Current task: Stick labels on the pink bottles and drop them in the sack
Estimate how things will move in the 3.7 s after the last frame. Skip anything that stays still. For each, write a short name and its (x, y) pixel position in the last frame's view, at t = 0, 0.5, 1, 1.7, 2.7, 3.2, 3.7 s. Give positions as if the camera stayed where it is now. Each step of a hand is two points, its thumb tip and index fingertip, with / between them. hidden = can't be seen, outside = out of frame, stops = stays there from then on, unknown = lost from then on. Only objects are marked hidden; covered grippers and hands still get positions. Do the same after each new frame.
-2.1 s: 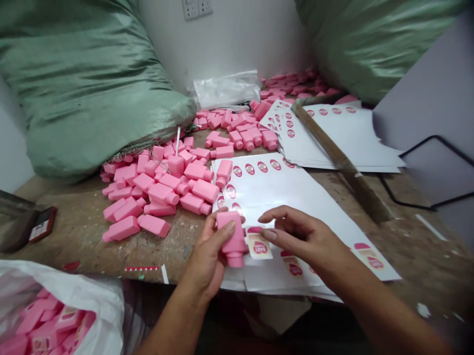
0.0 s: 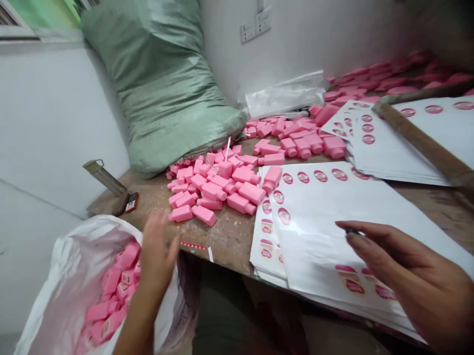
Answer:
pink plastic bottle: (204, 215) (222, 213) (291, 235) (303, 245) (301, 244) (318, 268) (326, 273)
black tweezers: (357, 234) (390, 272) (389, 282) (389, 284) (431, 280) (392, 273) (389, 274)
pink and cream sticker label: (350, 280) (350, 280) (350, 280) (350, 280) (362, 275) (331, 273) (329, 269)
left hand: (175, 234)/(168, 211) (231, 220)/(220, 207) (293, 225)/(290, 221) (318, 238)/(305, 227) (320, 238)/(303, 226) (286, 226)/(315, 235) (347, 269)/(328, 244)
right hand: (343, 235)/(338, 230) (376, 264)/(359, 265) (375, 273)/(361, 270) (372, 274)/(362, 275) (380, 258)/(418, 295) (343, 257)/(373, 284) (344, 256)/(376, 285)

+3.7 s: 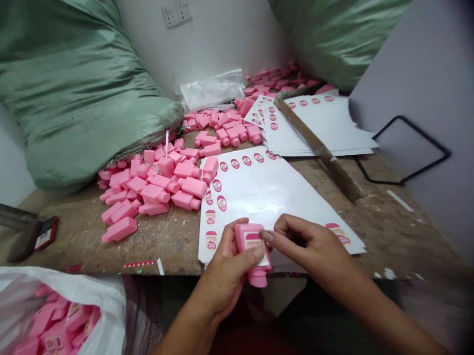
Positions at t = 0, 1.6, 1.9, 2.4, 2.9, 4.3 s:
pink plastic bottle: (120, 230) (150, 218) (259, 228) (255, 226) (251, 225) (248, 224)
black tweezers: (290, 237) (331, 245) (313, 246) (304, 241) stops
left hand: (265, 245)/(253, 224) (163, 220)/(146, 208) (262, 213)/(259, 210) (261, 215)/(257, 212) (254, 213)/(253, 209) (248, 213)/(248, 209)
right hand: (263, 232)/(285, 247) (310, 239)/(306, 239) (299, 239)/(295, 239) (292, 236)/(289, 238) (285, 237)/(285, 241) (288, 237)/(287, 241)

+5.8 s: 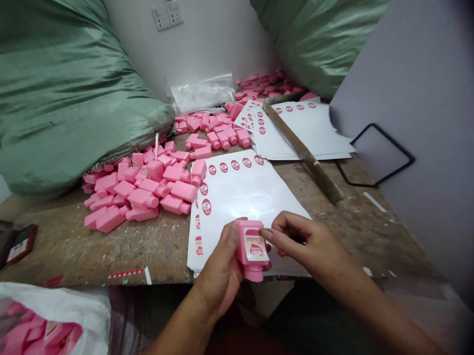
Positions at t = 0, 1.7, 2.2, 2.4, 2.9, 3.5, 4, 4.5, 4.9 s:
pink plastic bottle: (142, 199) (139, 198) (206, 207) (207, 190) (209, 191) (237, 233) (241, 234) (238, 232) (233, 229)
black tweezers: (291, 236) (323, 216) (271, 242) (276, 239) (301, 239) (297, 235) (289, 240) stops
left hand: (237, 221)/(252, 223) (141, 205)/(130, 196) (182, 228)/(188, 209) (210, 216)/(229, 216) (213, 205)/(214, 194) (248, 224)/(239, 210) (249, 227)/(244, 214) (241, 222)/(241, 214) (231, 218)/(233, 211)
right hand: (262, 229)/(279, 245) (320, 207)/(320, 222) (258, 239)/(259, 243) (258, 238)/(258, 240) (286, 235)/(283, 240) (280, 233)/(278, 238) (277, 235)/(278, 239) (277, 235)/(279, 239) (270, 234)/(285, 246)

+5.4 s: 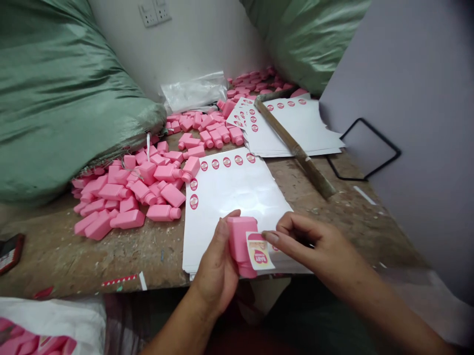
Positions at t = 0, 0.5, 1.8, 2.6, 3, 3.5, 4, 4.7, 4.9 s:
pink plastic bottle: (243, 245) (249, 253) hidden hidden hidden hidden hidden hidden hidden
pink plastic bottle: (163, 212) (163, 212) (163, 212) (199, 221) (255, 226) (249, 224) (246, 224) (253, 249) (255, 251)
black tweezers: (295, 237) (291, 240) (287, 222) (304, 237) (301, 237) (299, 237) (324, 231) (304, 236) (301, 235)
pink and cream sticker label: (275, 242) (275, 242) (275, 242) (275, 242) (275, 242) (275, 242) (290, 233) (261, 248) (261, 247)
left hand: (221, 215)/(239, 214) (231, 225)/(243, 218) (145, 235)/(146, 217) (204, 223)/(196, 204) (261, 218)/(259, 211) (252, 214)/(251, 208) (249, 211)/(250, 209) (225, 212)/(251, 215) (231, 215)/(251, 217)
right hand: (266, 231)/(288, 247) (263, 230)/(283, 247) (265, 222)/(271, 220) (291, 233)/(291, 236) (288, 232)/(292, 238) (286, 232)/(292, 238) (294, 224)/(311, 242) (269, 230)/(293, 251) (268, 229)/(287, 248)

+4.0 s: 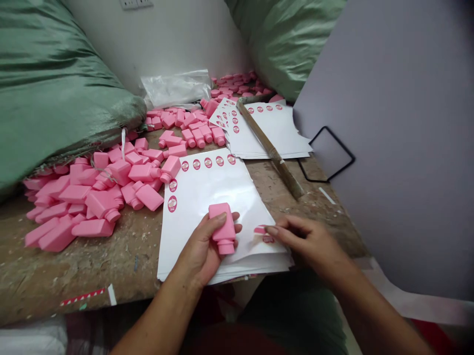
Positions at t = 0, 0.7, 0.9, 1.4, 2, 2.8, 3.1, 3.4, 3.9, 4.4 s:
pink plastic bottle: (222, 227) (227, 256) (229, 258) (230, 263) hidden hidden hidden hidden hidden hidden
pink plastic bottle: (93, 229) (93, 229) (93, 229) (93, 229) (93, 229) (158, 206) (248, 225) stops
black tweezers: (292, 232) (273, 239) (271, 238) (266, 243) (263, 228) (289, 241) (290, 235) (290, 235) (293, 235) (288, 236)
pink and cream sticker label: (263, 235) (234, 253) (234, 252) (233, 253) hidden hidden hidden hidden hidden hidden
left hand: (225, 215)/(227, 211) (199, 218)/(227, 219) (205, 221)/(227, 220) (255, 271)/(236, 231) (31, 312)/(10, 270) (165, 197)/(153, 186) (257, 218)/(252, 207) stops
right hand: (266, 225)/(281, 242) (242, 235)/(263, 253) (241, 233)/(259, 251) (244, 239)/(260, 246) (242, 229)/(248, 226) (277, 235)/(271, 237) (277, 232)/(274, 233) stops

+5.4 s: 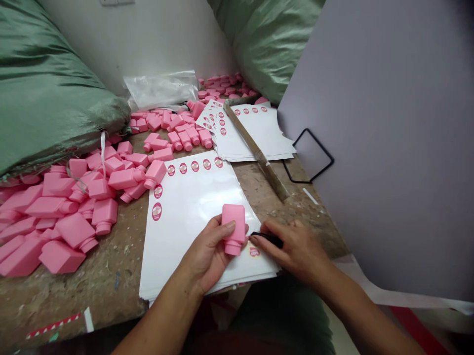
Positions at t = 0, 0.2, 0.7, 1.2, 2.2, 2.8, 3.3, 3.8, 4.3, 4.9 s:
pink plastic bottle: (233, 228) (231, 226) (232, 227) (229, 226) (229, 228) (230, 228) (230, 229) (230, 229) (229, 226) (225, 259)
black tweezers: (269, 238) (281, 235) (271, 240) (294, 233) (274, 237) (277, 236) (274, 240) (274, 240) (291, 238) (264, 243)
pink and cream sticker label: (253, 248) (253, 248) (253, 248) (253, 248) (253, 248) (253, 248) (253, 248) (253, 248) (259, 244) (229, 258)
left hand: (234, 223)/(235, 216) (231, 221)/(233, 213) (232, 223)/(233, 214) (231, 222)/(229, 213) (231, 224)/(229, 214) (231, 224)/(230, 214) (232, 224)/(229, 214) (232, 223)/(229, 213) (228, 222)/(226, 212) (199, 234)/(216, 225)
right hand: (254, 235)/(264, 242) (260, 229)/(270, 242) (257, 236)/(264, 241) (272, 229)/(279, 240) (261, 235)/(264, 239) (263, 233)/(265, 236) (261, 236)/(262, 239) (261, 237)/(263, 239) (265, 233)/(277, 242) (235, 241)/(227, 228)

